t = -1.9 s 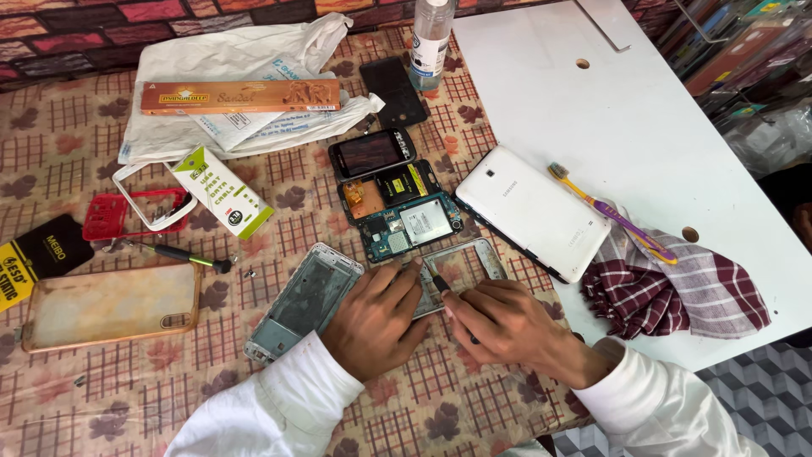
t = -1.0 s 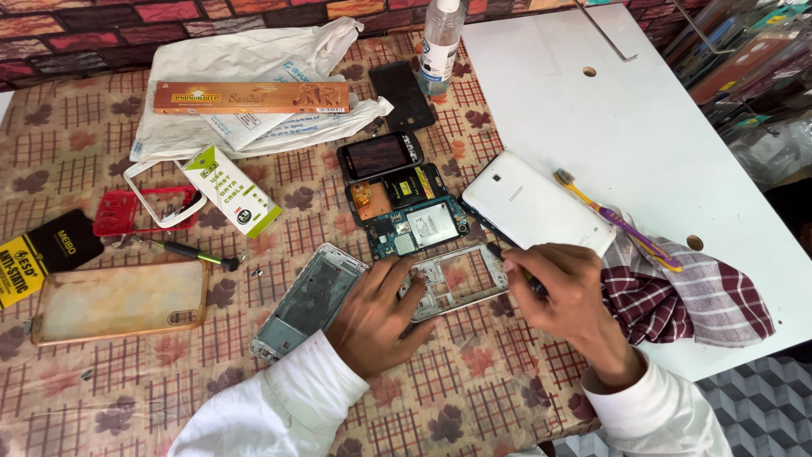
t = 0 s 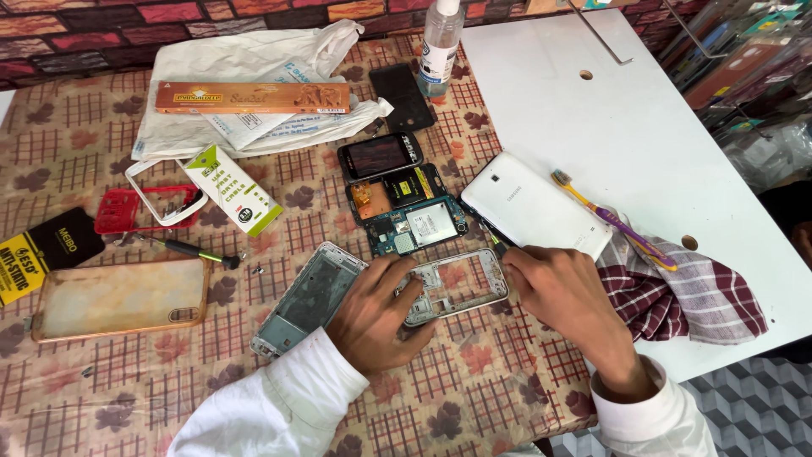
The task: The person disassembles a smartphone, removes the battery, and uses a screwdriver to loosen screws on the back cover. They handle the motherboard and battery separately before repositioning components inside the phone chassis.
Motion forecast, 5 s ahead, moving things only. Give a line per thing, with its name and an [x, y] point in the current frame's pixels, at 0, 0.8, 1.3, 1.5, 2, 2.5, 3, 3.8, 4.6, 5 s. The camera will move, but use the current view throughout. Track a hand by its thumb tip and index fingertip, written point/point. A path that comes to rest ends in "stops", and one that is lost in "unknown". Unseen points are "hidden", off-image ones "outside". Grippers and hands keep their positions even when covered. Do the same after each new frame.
phone chassis with motherboard: [416, 227] [408, 228] [412, 231] [414, 234] [421, 239] [442, 261] [454, 289] [445, 291] stops
left hand: [431, 325]/[415, 283] [392, 270]/[386, 248] [391, 271]/[384, 246] [395, 272]/[385, 248] [396, 269]/[387, 242] [373, 253]/[376, 214] [427, 319]/[406, 248] [419, 334]/[417, 266] [420, 334]/[416, 270] [425, 336]/[418, 271]
right hand: [514, 268]/[511, 264] [439, 244]/[428, 215] [439, 255]/[435, 224] [442, 256]/[433, 221] [447, 263]/[454, 232] [477, 286]/[494, 254] [488, 313]/[510, 285] [476, 320]/[479, 284] [482, 319]/[475, 291] [485, 316]/[474, 282]

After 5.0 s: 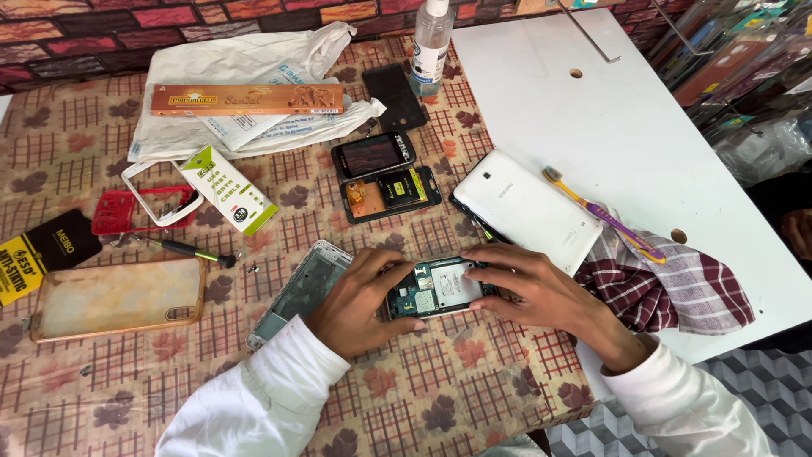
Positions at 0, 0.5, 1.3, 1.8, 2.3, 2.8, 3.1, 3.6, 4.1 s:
white phone housing frame: [443, 287] [443, 287] [443, 287] [443, 287] [443, 287] [443, 287] [440, 304] [439, 294] [440, 293]
phone chassis with motherboard: [436, 288] [437, 289] [445, 287] [449, 277] [442, 271] [439, 275] [438, 282] [438, 286] [439, 288]
left hand: [420, 330]/[413, 265] [419, 331]/[416, 259] [418, 291]/[423, 268] [417, 289]/[422, 276] [396, 288]/[410, 276] [403, 303]/[410, 296] [406, 322]/[413, 301] [409, 329]/[417, 304] [412, 332]/[421, 304]
right hand: [480, 310]/[469, 276] [476, 307]/[474, 274] [488, 274]/[477, 253] [497, 268]/[497, 261] [496, 270]/[492, 271] [495, 283]/[486, 277] [498, 297]/[484, 288] [489, 307]/[483, 295] [482, 324]/[481, 302]

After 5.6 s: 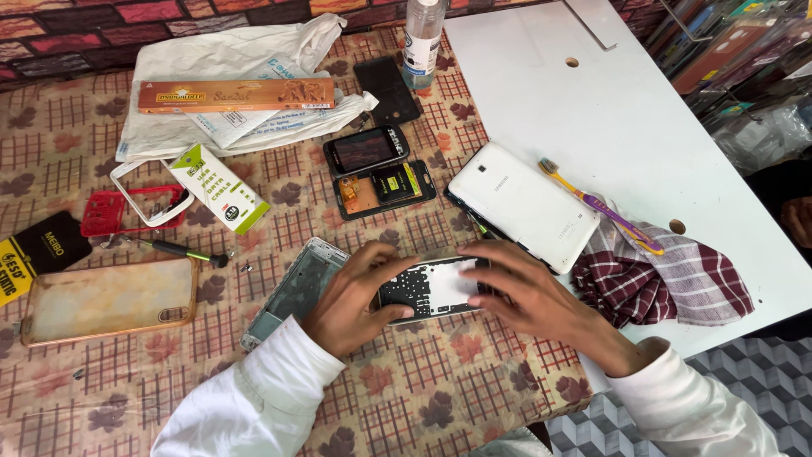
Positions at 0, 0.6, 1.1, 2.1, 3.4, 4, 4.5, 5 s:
white phone housing frame: [431, 291] [437, 281] [439, 281] [447, 279] [428, 260] [432, 266] [433, 268] [412, 263]
phone chassis with motherboard: [431, 288] [437, 283] [440, 283] [447, 282] [428, 261] [433, 267] [436, 271] [413, 263]
left hand: [415, 319]/[416, 258] [411, 291]/[409, 273] [413, 288]/[408, 282] [402, 278]/[414, 273] [386, 257]/[394, 244] [397, 268]/[401, 252] [401, 270]/[407, 258] [377, 254]/[397, 237]
right hand: [468, 305]/[460, 276] [475, 267]/[468, 250] [465, 271]/[461, 255] [470, 263]/[462, 251] [472, 269]/[454, 243] [403, 235]/[405, 245] [403, 235]/[409, 246] [393, 299]/[383, 236]

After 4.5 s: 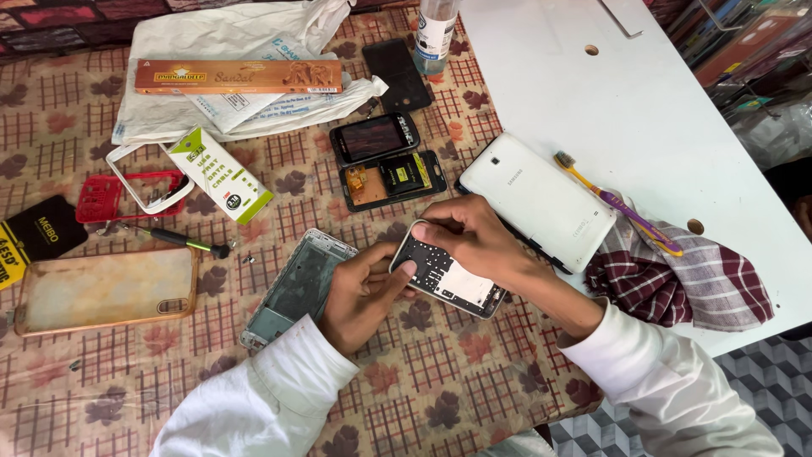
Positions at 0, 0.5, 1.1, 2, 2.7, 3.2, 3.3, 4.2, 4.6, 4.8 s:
white phone housing frame: [447, 269] [426, 263] [435, 274] [457, 288] [461, 289] [456, 293] [455, 297] [445, 293] [452, 304] [453, 304]
phone chassis with motherboard: [447, 269] [424, 261] [433, 274] [457, 288] [461, 289] [456, 293] [455, 297] [445, 293] [452, 303] [453, 303]
left hand: [411, 268]/[417, 255] [387, 251]/[408, 233] [396, 260]/[401, 219] [408, 280]/[409, 235] [410, 280]/[416, 242] [412, 276]/[421, 250] [411, 275]/[419, 253] [410, 280]/[413, 246] [419, 295]/[423, 256] [428, 315]/[424, 261]
right hand: [414, 232]/[420, 243] [402, 298]/[393, 233] [409, 291]/[405, 254] [422, 240]/[428, 259] [440, 230]/[424, 235] [426, 251]/[416, 242] [422, 260]/[413, 246] [448, 321]/[434, 270] [464, 340]/[452, 284] [469, 340]/[460, 287]

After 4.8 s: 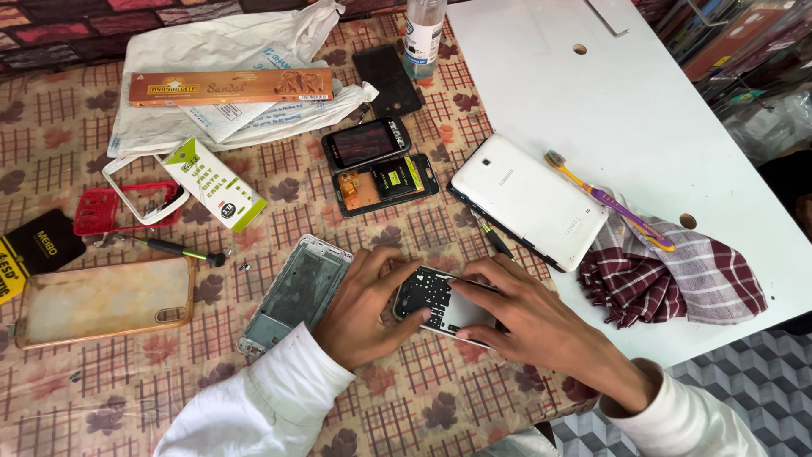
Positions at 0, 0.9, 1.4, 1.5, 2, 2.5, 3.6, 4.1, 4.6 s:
white phone housing frame: [448, 306] [448, 309] [452, 309] [455, 307] [455, 277] [453, 275] stops
phone chassis with motherboard: [448, 305] [448, 308] [452, 308] [455, 301] [471, 279] [468, 277] stops
left hand: [423, 318]/[418, 264] [426, 336]/[415, 269] [433, 344]/[427, 273] [432, 335]/[425, 278] [407, 292]/[403, 246] [407, 290]/[401, 247] [405, 283]/[393, 251] [408, 289]/[396, 249] [408, 296]/[393, 256]
right hand: [465, 341]/[454, 289] [472, 348]/[475, 293] [500, 366]/[488, 325] [507, 347]/[491, 320] [507, 271]/[502, 253] [472, 286]/[476, 253] [457, 282]/[474, 269] [456, 275]/[466, 256] [456, 281]/[465, 257]

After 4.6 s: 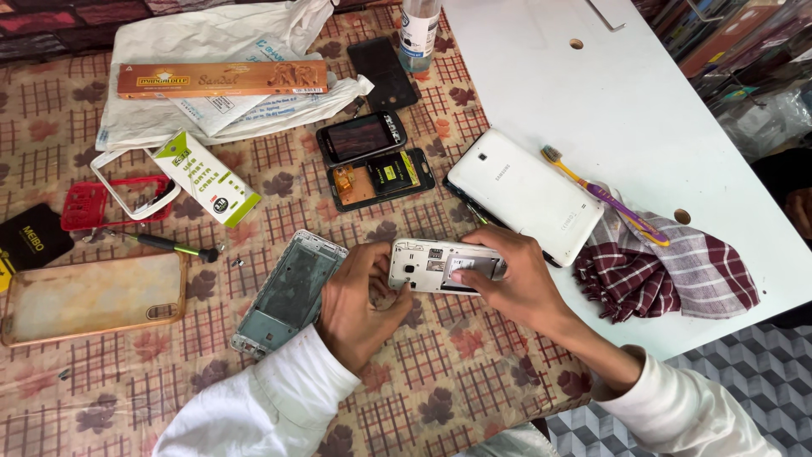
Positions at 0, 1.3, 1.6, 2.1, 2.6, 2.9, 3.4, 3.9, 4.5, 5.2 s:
white phone housing frame: [447, 268] [428, 267] [426, 270] [430, 266] [424, 290] [431, 275] [442, 292] [455, 308] [456, 306] [438, 291]
phone chassis with motherboard: [463, 268] [442, 278] [439, 281] [441, 280] [424, 290] [431, 275] [440, 287] [455, 308] [456, 306] [438, 291]
left hand: [407, 290]/[391, 251] [386, 264]/[378, 232] [386, 268]/[374, 238] [389, 264]/[375, 238] [400, 282]/[392, 241] [371, 260]/[399, 243] [393, 266]/[411, 248] [403, 272]/[422, 242] [399, 272]/[417, 251] [384, 262]/[396, 242]
right hand: [455, 276]/[463, 251] [438, 284]/[439, 262] [433, 297]/[433, 269] [451, 287]/[437, 259] [417, 332]/[413, 261] [423, 315]/[426, 231] [417, 297]/[424, 241] [419, 285]/[439, 253] [423, 273]/[441, 250] [410, 301]/[415, 234]

